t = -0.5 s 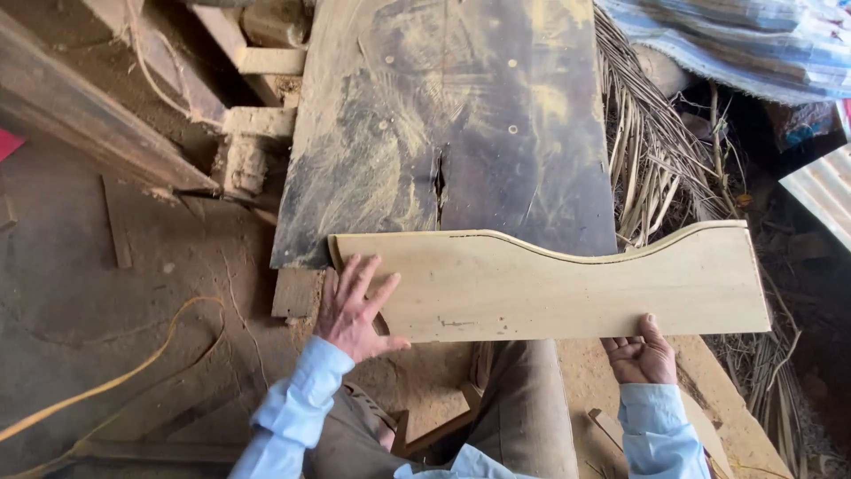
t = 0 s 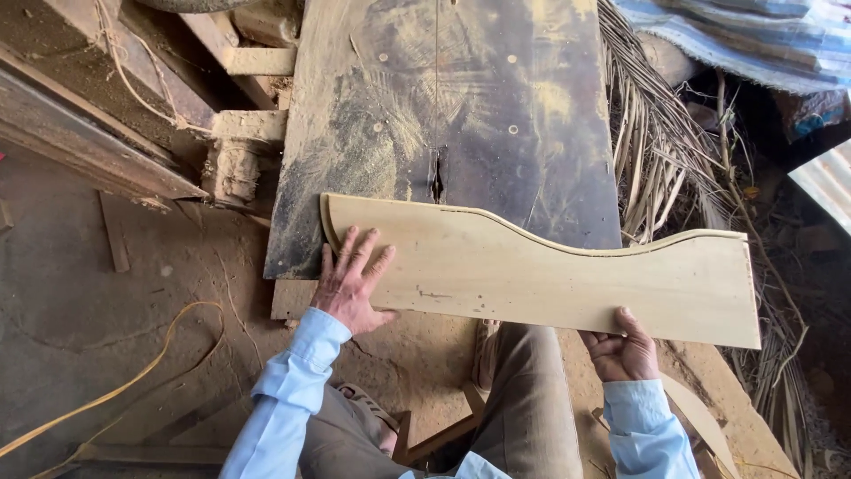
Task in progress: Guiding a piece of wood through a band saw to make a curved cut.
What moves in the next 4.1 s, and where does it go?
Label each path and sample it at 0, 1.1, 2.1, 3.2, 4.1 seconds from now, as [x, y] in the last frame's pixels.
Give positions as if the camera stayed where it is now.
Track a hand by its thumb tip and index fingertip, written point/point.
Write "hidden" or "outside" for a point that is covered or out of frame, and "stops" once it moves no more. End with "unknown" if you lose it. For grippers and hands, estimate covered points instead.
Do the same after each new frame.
pale wooden board with curved edge: [535, 278] [525, 258] [532, 254] [532, 292] [535, 304]
thin curved wood offcut strip: hidden hidden [591, 223] [609, 202] outside
left hand: [395, 315]/[392, 250] [390, 288]/[386, 227] [395, 292]/[388, 221] [389, 306]/[380, 259] [385, 334]/[380, 305]
right hand: [625, 307]/[620, 306] [615, 283]/[611, 284] [612, 277]/[606, 280] [581, 360]/[575, 381] outside

